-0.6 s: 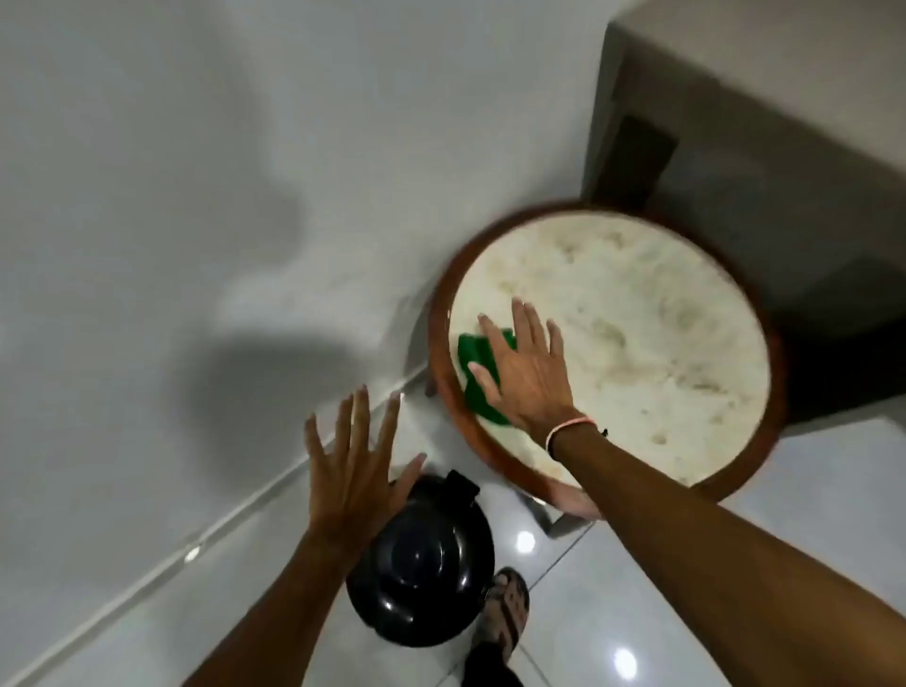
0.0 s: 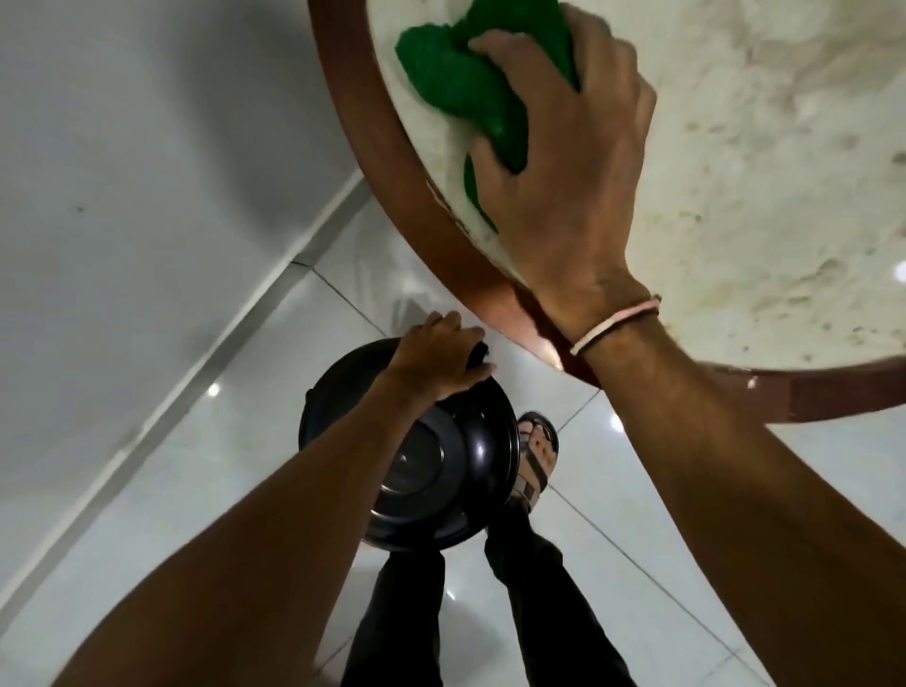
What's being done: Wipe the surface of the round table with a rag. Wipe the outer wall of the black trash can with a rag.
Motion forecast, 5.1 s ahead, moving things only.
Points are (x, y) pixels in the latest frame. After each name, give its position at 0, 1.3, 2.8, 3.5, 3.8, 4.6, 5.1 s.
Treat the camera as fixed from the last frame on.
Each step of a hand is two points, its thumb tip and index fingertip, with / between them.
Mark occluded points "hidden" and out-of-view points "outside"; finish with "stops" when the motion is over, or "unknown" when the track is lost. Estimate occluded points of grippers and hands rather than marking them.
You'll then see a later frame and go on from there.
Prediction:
green rag: (488, 78) (334, 434) (346, 384) (375, 401) (387, 408) (362, 442) (397, 433)
black lidded trash can: (418, 446) (315, 479) (316, 483) (333, 480) (340, 478) (348, 507) (332, 545)
left hand: (491, 361)/(475, 330) (228, 475)/(241, 470) (206, 469)/(228, 463) unknown
right hand: (486, 117)/(501, 45) (332, 432)/(333, 413) (343, 393)/(348, 384) unknown

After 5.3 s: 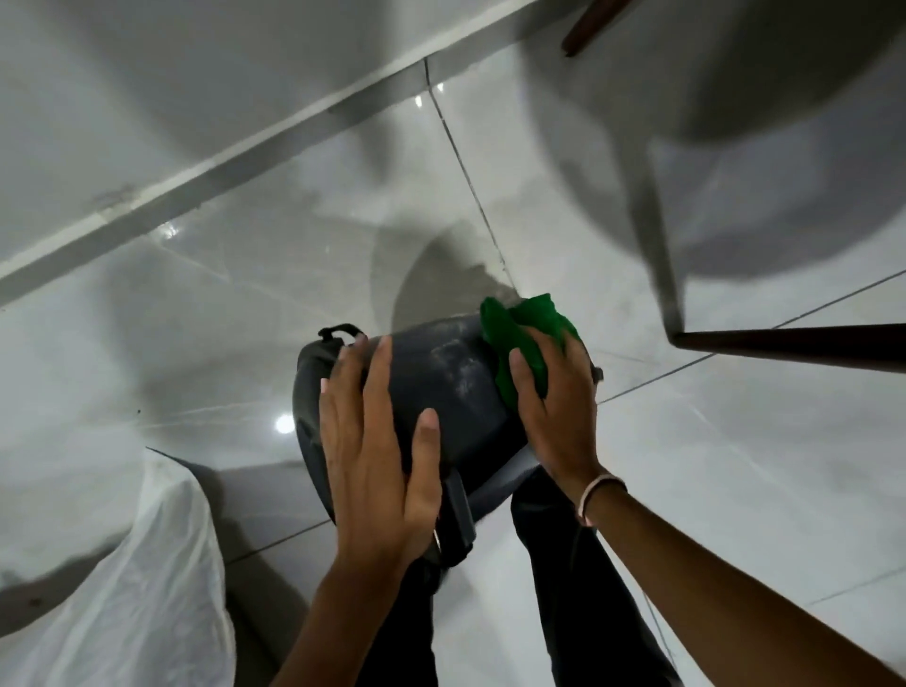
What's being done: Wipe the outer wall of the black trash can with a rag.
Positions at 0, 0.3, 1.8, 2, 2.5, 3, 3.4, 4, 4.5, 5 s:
green rag: (518, 337) (514, 350) (536, 331) (455, 318) (511, 352) (519, 362) (513, 440) (535, 379) (537, 422) (512, 374)
black lidded trash can: (432, 414) (421, 437) (441, 430) (441, 423) (451, 478) (454, 482) (444, 482) (438, 469) (447, 457) (463, 448)
left hand: (420, 409)/(383, 338) (386, 444)/(343, 373) (385, 389)/(365, 328) (383, 394)/(368, 331) (398, 469)/(385, 402) (402, 492)/(377, 421) (395, 491)/(354, 424) (412, 459)/(381, 391) (426, 439)/(397, 374) (470, 383)/(431, 368)
right hand: (519, 350)/(521, 330) (515, 349)/(521, 341) (538, 345)/(541, 328) (449, 322)/(448, 306) (507, 356)/(510, 344) (515, 369)/(521, 351) (506, 474)/(512, 419) (522, 392)/(528, 368) (530, 440)/(532, 397) (522, 396)/(513, 367)

